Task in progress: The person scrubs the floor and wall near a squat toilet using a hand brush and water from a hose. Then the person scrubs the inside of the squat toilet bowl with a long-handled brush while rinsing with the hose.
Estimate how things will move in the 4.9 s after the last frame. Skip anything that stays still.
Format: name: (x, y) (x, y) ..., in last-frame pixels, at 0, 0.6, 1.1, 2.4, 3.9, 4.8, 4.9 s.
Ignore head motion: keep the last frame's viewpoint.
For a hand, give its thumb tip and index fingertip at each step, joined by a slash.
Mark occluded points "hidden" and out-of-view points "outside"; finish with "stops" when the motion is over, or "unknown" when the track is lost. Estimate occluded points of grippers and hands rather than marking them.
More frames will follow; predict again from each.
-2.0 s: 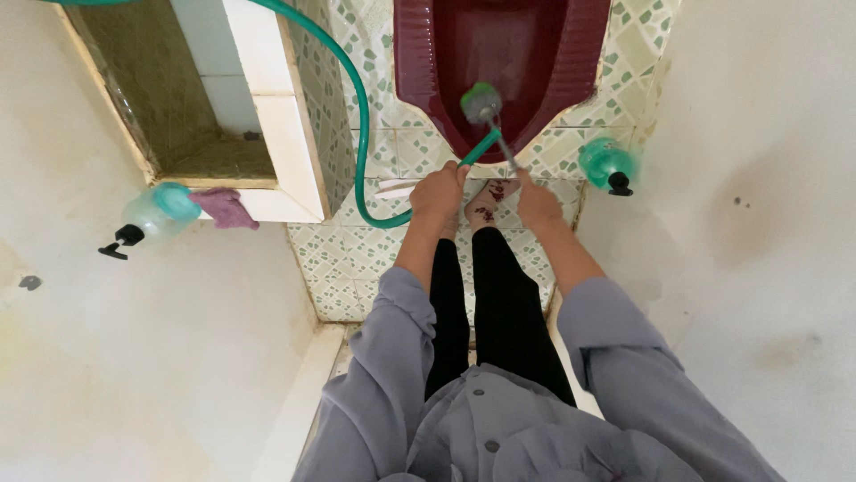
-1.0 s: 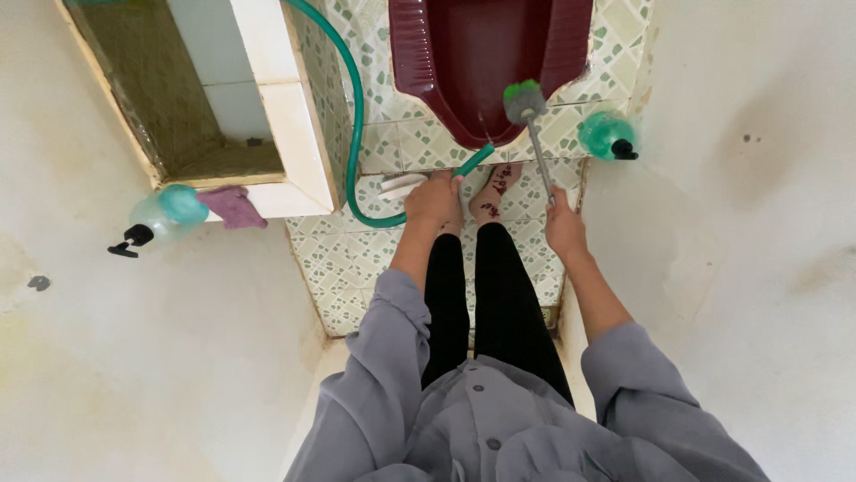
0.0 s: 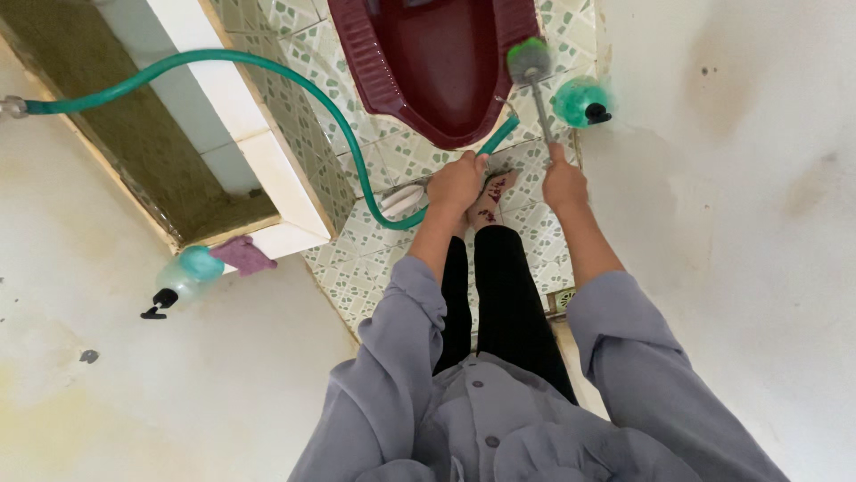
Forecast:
green water hose: (328, 103) (310, 102) (310, 109) (318, 116) (325, 132) (329, 102) (329, 100)
long-handled grey and green toilet brush: (538, 96) (473, 167) (455, 176) (429, 97) (479, 141) (439, 77) (440, 80)
left hand: (482, 158)/(472, 169) (447, 173)/(441, 181) (413, 169)/(410, 180) (411, 159)/(411, 174) (451, 183)/(444, 187) (441, 137)/(436, 138) (439, 132)/(434, 132)
right hand: (546, 171)/(547, 151) (507, 227)/(501, 206) (501, 226)/(494, 207) (460, 140)/(459, 126) (524, 179)/(513, 164) (488, 127)/(480, 107) (493, 126)/(484, 106)

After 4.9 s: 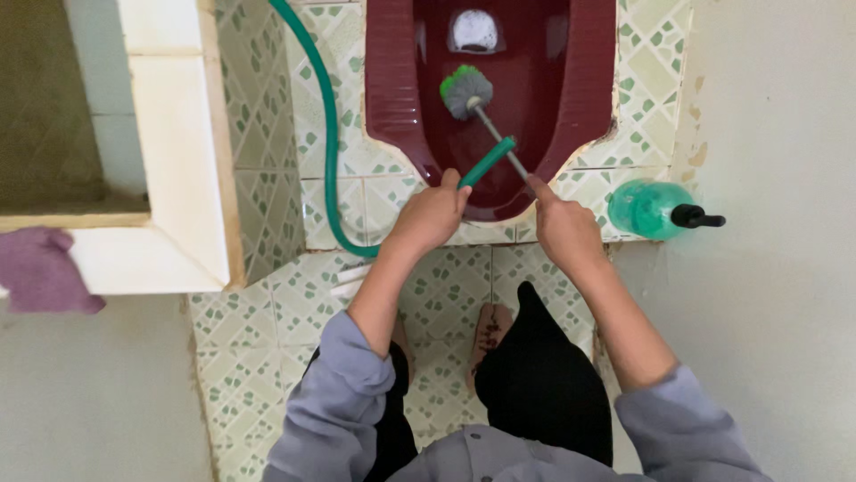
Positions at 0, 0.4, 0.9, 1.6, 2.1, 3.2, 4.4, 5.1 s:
green water hose: (326, 87) (320, 83) (308, 61) (303, 48) (303, 48) (303, 49) (317, 68) (341, 53)
long-handled grey and green toilet brush: (487, 122) (507, 131) (487, 157) (462, 94) (461, 107) (479, 166) (507, 189) (619, 139)
left hand: (467, 185)/(456, 188) (453, 161)/(443, 152) (427, 146)/(418, 138) (395, 118)/(385, 118) (400, 96)/(390, 99) (394, 102)/(386, 103) (452, 141)/(442, 139) (554, 135)/(543, 131)
right hand: (542, 202)/(535, 174) (557, 197)/(544, 169) (543, 214)/(531, 185) (489, 162)/(491, 129) (494, 176)/(495, 140) (534, 242)/(529, 214) (572, 263)/(560, 228) (624, 246)/(630, 213)

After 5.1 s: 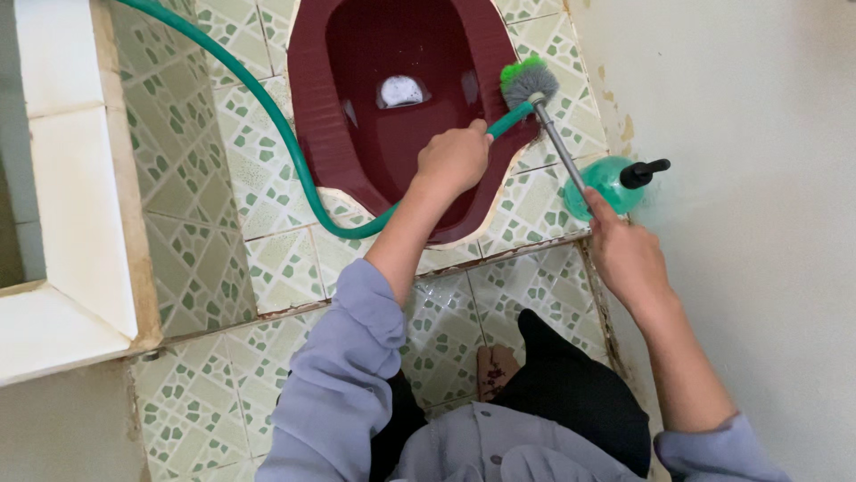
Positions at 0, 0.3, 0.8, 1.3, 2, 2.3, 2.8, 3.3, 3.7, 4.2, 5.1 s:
green water hose: (267, 104) (262, 101) (256, 95) (255, 92) (217, 49) (227, 60) (225, 59) (214, 57) (184, 41) (211, 54) (241, 100)
long-handled grey and green toilet brush: (548, 125) (540, 186) (548, 155) (516, 71) (503, 83) (520, 115) (524, 142) (514, 155) (436, 192) (442, 202) (417, 188)
left hand: (489, 140)/(480, 143) (470, 139)/(462, 144) (461, 125)/(453, 132) (463, 122)/(456, 128) (452, 118)/(446, 123) (448, 118)/(441, 123) (447, 119)/(441, 124) (427, 137)/(419, 142) (373, 168)/(367, 173) (368, 155)/(365, 159) (379, 159)/(375, 161)
right hand: (593, 227)/(587, 194) (615, 286)/(607, 250) (603, 261)/(596, 223) (557, 168)/(546, 129) (553, 186)/(541, 143) (570, 216)/(561, 176) (576, 250)/(566, 205) (582, 256)/(563, 211) (520, 243)/(496, 219) (510, 246)/(500, 227) (456, 250)/(449, 216)

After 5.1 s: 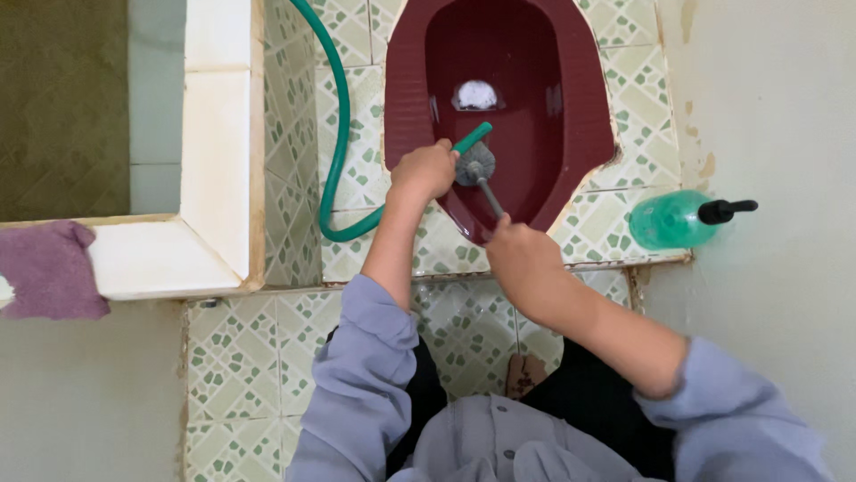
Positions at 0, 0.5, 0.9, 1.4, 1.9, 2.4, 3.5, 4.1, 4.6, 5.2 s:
green water hose: (340, 80) (340, 68) (326, 43) (333, 52) (336, 56) (328, 53) (331, 59) (331, 59) (328, 49) (326, 44)
long-handled grey and green toilet brush: (486, 187) (487, 176) (489, 158) (498, 154) (518, 160) (510, 210) (420, 99) (411, 100) (391, 92) (379, 62)
left hand: (454, 154)/(448, 156) (459, 154)/(452, 156) (461, 157)/(454, 158) (482, 163)/(473, 165) (482, 167)/(472, 168) (416, 147)/(408, 148) (376, 129)/(369, 138) (373, 128)/(366, 137) (374, 120)/(368, 124) (380, 117)/(375, 109)
right hand: (514, 253)/(511, 219) (508, 236)/(506, 206) (512, 213)/(511, 190) (527, 215)/(522, 184) (555, 214)/(553, 194) (597, 281)/(574, 244) (489, 173)/(466, 132) (481, 179)/(456, 134) (459, 157)/(437, 118) (437, 123)/(421, 90)

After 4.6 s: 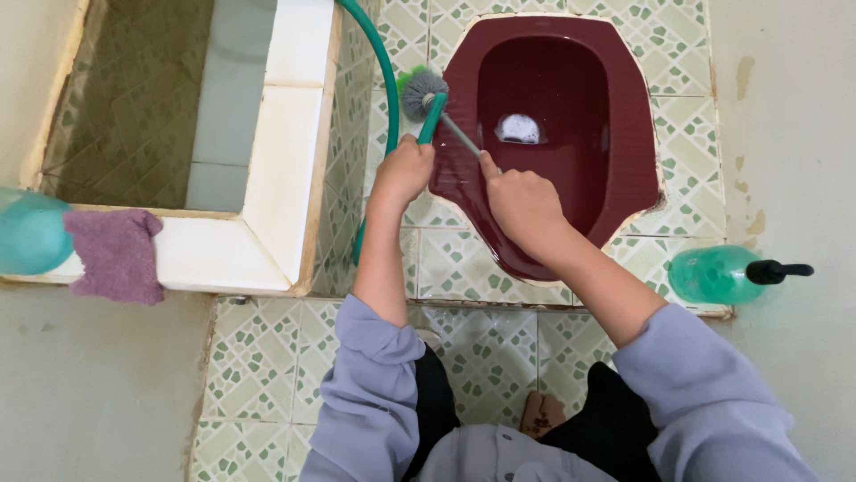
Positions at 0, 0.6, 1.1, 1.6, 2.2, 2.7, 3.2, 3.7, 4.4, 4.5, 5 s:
green water hose: (388, 74) (388, 69) (387, 65) (385, 58) (385, 62) (387, 70) (385, 59) (376, 46) (383, 47) (385, 40) (378, 33)
long-handled grey and green toilet brush: (445, 119) (436, 91) (458, 53) (446, 33) (456, 31) (503, 72) (484, 62) (538, 59) (521, 66) (533, 60) (498, 65)
left hand: (422, 143)/(415, 146) (429, 141)/(424, 133) (429, 136)/(426, 127) (430, 130)/(424, 119) (439, 132)/(433, 122) (457, 133)/(452, 124) (469, 132)/(464, 121) (481, 134)/(476, 121) (501, 136)/(499, 123) (500, 135)/(497, 122) (490, 129)/(484, 117)
right hand: (503, 187)/(486, 148) (484, 153)/(473, 120) (495, 118)/(486, 82) (478, 90)/(473, 62) (494, 91)/(487, 57) (552, 146)/(540, 108) (540, 140)/(527, 99) (564, 138)/(559, 99) (551, 137)/(545, 103) (550, 137)/(545, 99) (543, 130)/(535, 95)

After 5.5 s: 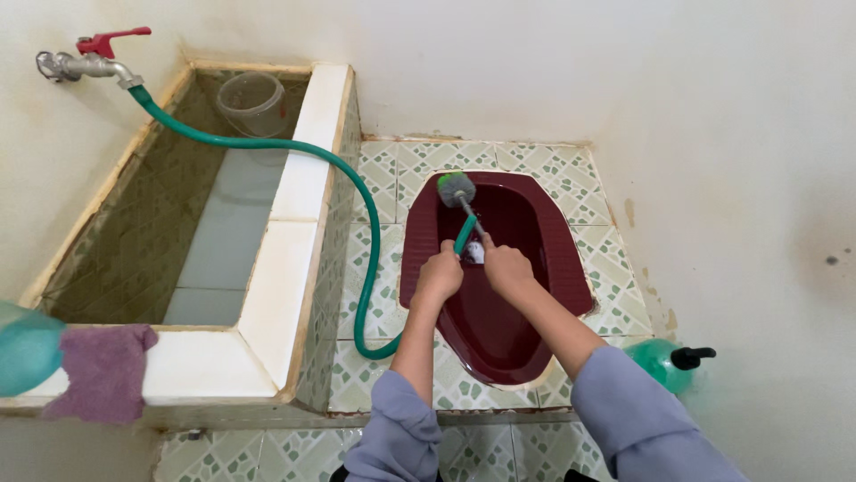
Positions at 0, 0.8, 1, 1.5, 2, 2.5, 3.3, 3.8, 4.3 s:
green water hose: (360, 183) (357, 193) (353, 200) (363, 206) (367, 206) (367, 212) (365, 212) (371, 218) (378, 223)
long-handled grey and green toilet brush: (465, 206) (475, 286) (495, 325) (500, 325) (491, 315) (487, 306) (524, 325) (528, 331) (587, 323)
left hand: (450, 255)/(447, 246) (459, 289)/(457, 278) (440, 284)/(438, 275) (471, 298)/(472, 284) (475, 305)/(474, 294) (474, 304)/(473, 291) (460, 298)/(460, 287) (489, 313)/(492, 298) (520, 332)/(521, 318)
right hand: (491, 260)/(481, 233) (519, 327)/(496, 299) (560, 373)/(538, 343) (557, 383)/(530, 345) (551, 370)/(525, 337) (540, 362)/(516, 327) (603, 370)/(568, 344) (604, 394)/(572, 357) (656, 424)/(635, 377)

